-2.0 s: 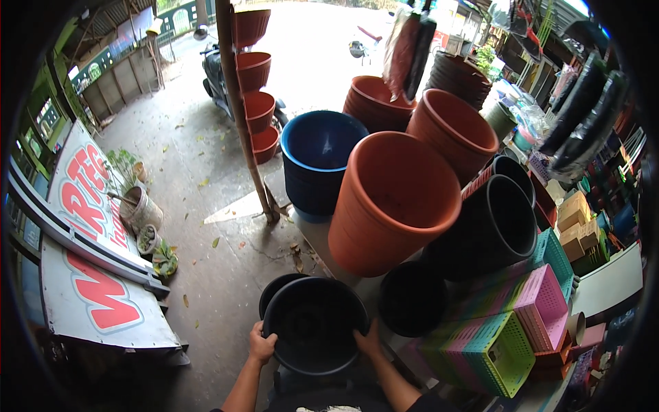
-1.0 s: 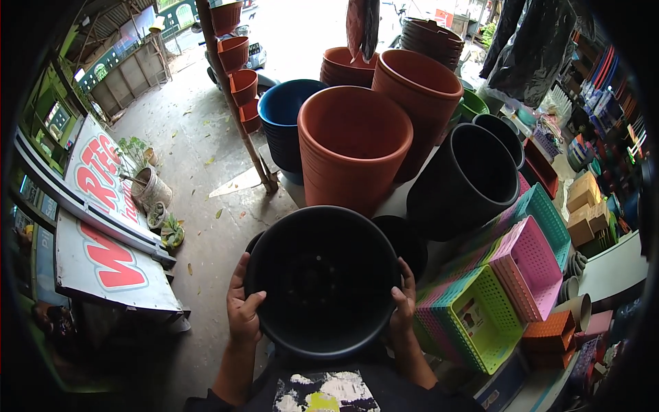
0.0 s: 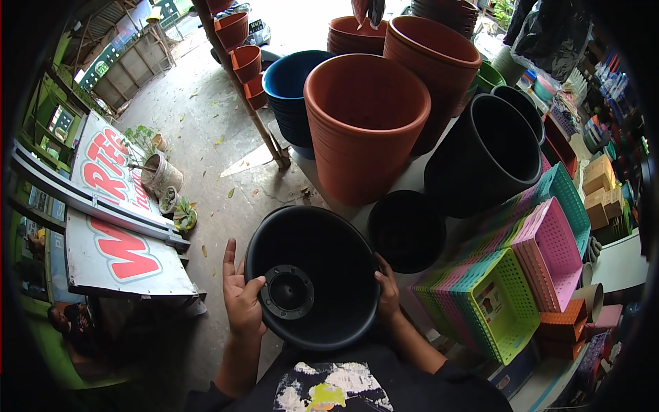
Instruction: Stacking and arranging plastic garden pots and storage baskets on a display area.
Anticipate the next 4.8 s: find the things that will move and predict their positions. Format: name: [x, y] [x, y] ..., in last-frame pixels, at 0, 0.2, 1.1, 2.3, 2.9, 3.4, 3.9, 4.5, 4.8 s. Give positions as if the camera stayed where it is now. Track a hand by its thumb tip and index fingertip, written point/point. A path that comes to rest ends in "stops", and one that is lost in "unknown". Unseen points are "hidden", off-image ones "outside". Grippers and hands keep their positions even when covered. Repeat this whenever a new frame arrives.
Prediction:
black ribbed plastic pot: [312, 278] [313, 275] [343, 267] [349, 264] [337, 268] [321, 267] [324, 264] stops
left hand: [263, 281]/[234, 240] [261, 278]/[234, 236] [277, 271]/[272, 245] [315, 292]/[320, 293] [299, 285]/[310, 283] [280, 277]/[294, 271] [273, 275]/[294, 269] [280, 274]/[298, 273] [284, 279]/[300, 274]
right hand: [379, 274]/[374, 256] [381, 270]/[376, 253] [405, 275]/[413, 239] [389, 268]/[403, 247] [395, 277]/[387, 261] [388, 279]/[367, 281] [367, 282]/[349, 283] [383, 280]/[376, 284] [387, 275]/[385, 271]

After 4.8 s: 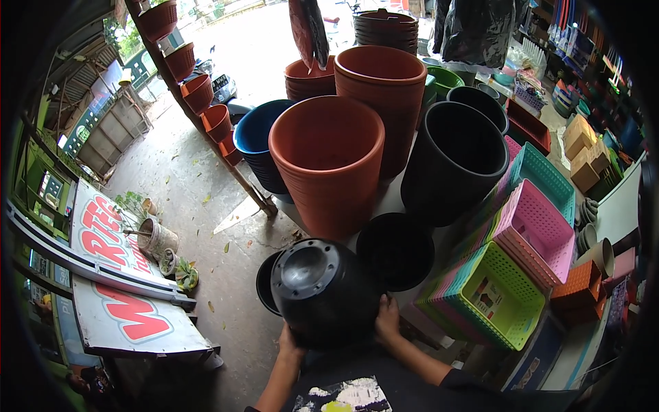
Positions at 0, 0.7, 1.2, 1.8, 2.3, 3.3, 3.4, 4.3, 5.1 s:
black ribbed plastic pot: [325, 294] [313, 303] [322, 296] [323, 286] [360, 277] [393, 249] [396, 251] stops
black ribbed plastic pot: [266, 281] [266, 281] [266, 281] [266, 281] [266, 281] [266, 281] [266, 281] [266, 281] [233, 261]
left hand: [289, 318]/[303, 312] [264, 312]/[282, 303] [261, 302]/[282, 298] [324, 325]/[312, 321] [323, 307]/[307, 291] [356, 256]/[347, 239] [359, 257]/[350, 240] [312, 313]/[303, 304] [280, 305]/[271, 304]
right hand: [383, 295]/[381, 292] [360, 304]/[359, 282] [377, 276]/[362, 271] [387, 273]/[375, 266] [406, 297]/[414, 273] [420, 276]/[439, 262] [420, 277]/[438, 263] [345, 312]/[351, 304] [340, 292]/[353, 280]

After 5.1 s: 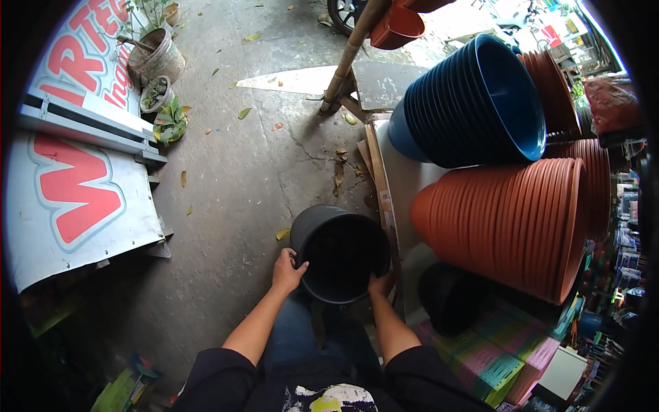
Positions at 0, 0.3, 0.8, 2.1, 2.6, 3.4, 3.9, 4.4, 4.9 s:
black ribbed plastic pot: [342, 255] [340, 257] [370, 286] outside outside outside outside outside [468, 410]
left hand: [306, 264]/[293, 255] [307, 264]/[294, 254] [302, 271]/[288, 259] [345, 402]/[337, 373] [350, 410]/[352, 378] outside/[413, 405] outside/[404, 395] [370, 408]/[388, 385] [378, 395]/[387, 388]
right hand: [371, 274]/[390, 269] [372, 275]/[393, 270] [390, 288]/[407, 277] [464, 385]/[478, 356] [452, 387]/[473, 369] [434, 365]/[442, 350] [427, 362]/[434, 348] [448, 374]/[464, 353] [486, 369]/[491, 338]

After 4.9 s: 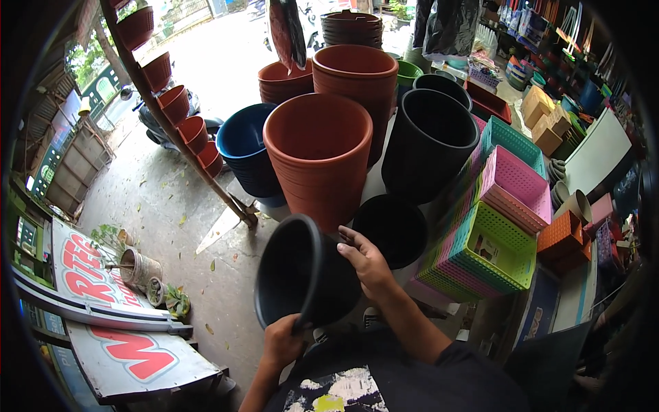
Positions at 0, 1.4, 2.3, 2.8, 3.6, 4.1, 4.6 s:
black ribbed plastic pot: [306, 276] [310, 280] [307, 285] [310, 288] [352, 265] [392, 232] [392, 228]
left hand: [307, 327]/[307, 318] [260, 297]/[280, 289] [271, 306]/[284, 294] [258, 300]/[276, 297] [344, 316]/[346, 309] [345, 255]/[335, 240] [355, 237]/[345, 223]
right hand: [343, 248]/[341, 230] [359, 276]/[347, 283] [361, 274]/[366, 268] [362, 274]/[353, 266] [392, 271]/[393, 253] [425, 263]/[440, 241] [416, 254]/[433, 240]

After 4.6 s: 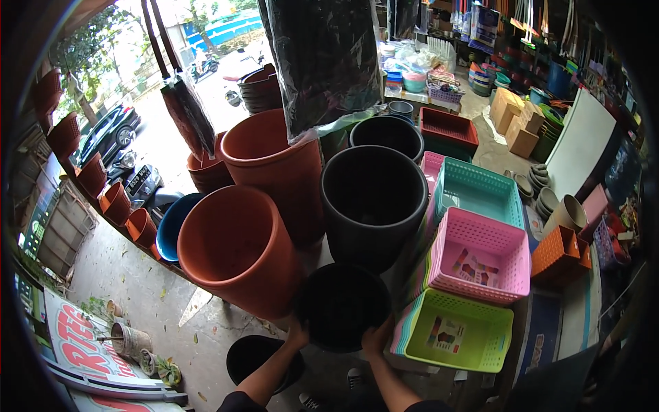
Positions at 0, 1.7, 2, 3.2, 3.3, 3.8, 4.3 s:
black ribbed plastic pot: [259, 364] [259, 364] [250, 366] [240, 375] [247, 381] [246, 400] [227, 406]
left hand: [306, 321]/[294, 306] [266, 401]/[260, 398] [266, 392]/[259, 390] [250, 394]/[242, 384] [250, 397]/[241, 383] [239, 383]/[224, 358] [218, 387]/[201, 350]
right hand: [374, 329]/[392, 312] [322, 380]/[328, 370] [314, 365]/[326, 355] [313, 370]/[326, 353] [319, 370]/[332, 353] [346, 388]/[348, 353] [354, 389]/[360, 336]

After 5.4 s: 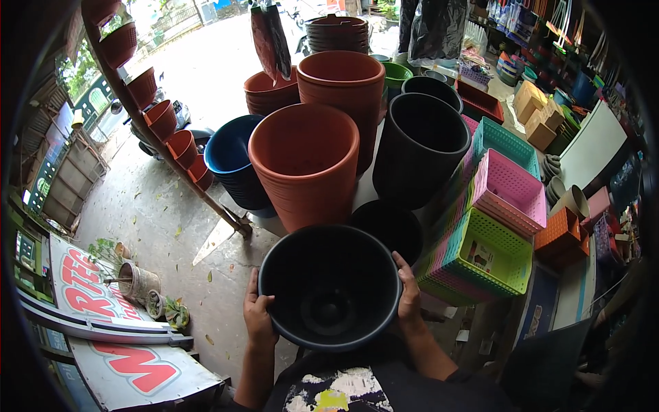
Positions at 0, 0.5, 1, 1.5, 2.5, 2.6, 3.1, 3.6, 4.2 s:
black ribbed plastic pot: [329, 288] [321, 280] [329, 280] [338, 277] [317, 283] [316, 282] [322, 278] [311, 288] [319, 292]
left hand: [271, 298]/[258, 268] [271, 308]/[250, 264] [330, 341]/[331, 327] [309, 301]/[311, 299] [270, 289]/[284, 282] [265, 290]/[282, 282] [269, 292]/[293, 290] [282, 295]/[298, 293] [267, 294]/[285, 289]
right hand: [402, 272]/[393, 253] [381, 286]/[387, 256] [379, 268]/[379, 247] [388, 268]/[366, 271] [382, 267]/[360, 269] [379, 268]/[362, 272] [372, 278]/[358, 283] [361, 280]/[373, 268] [350, 295]/[355, 270]

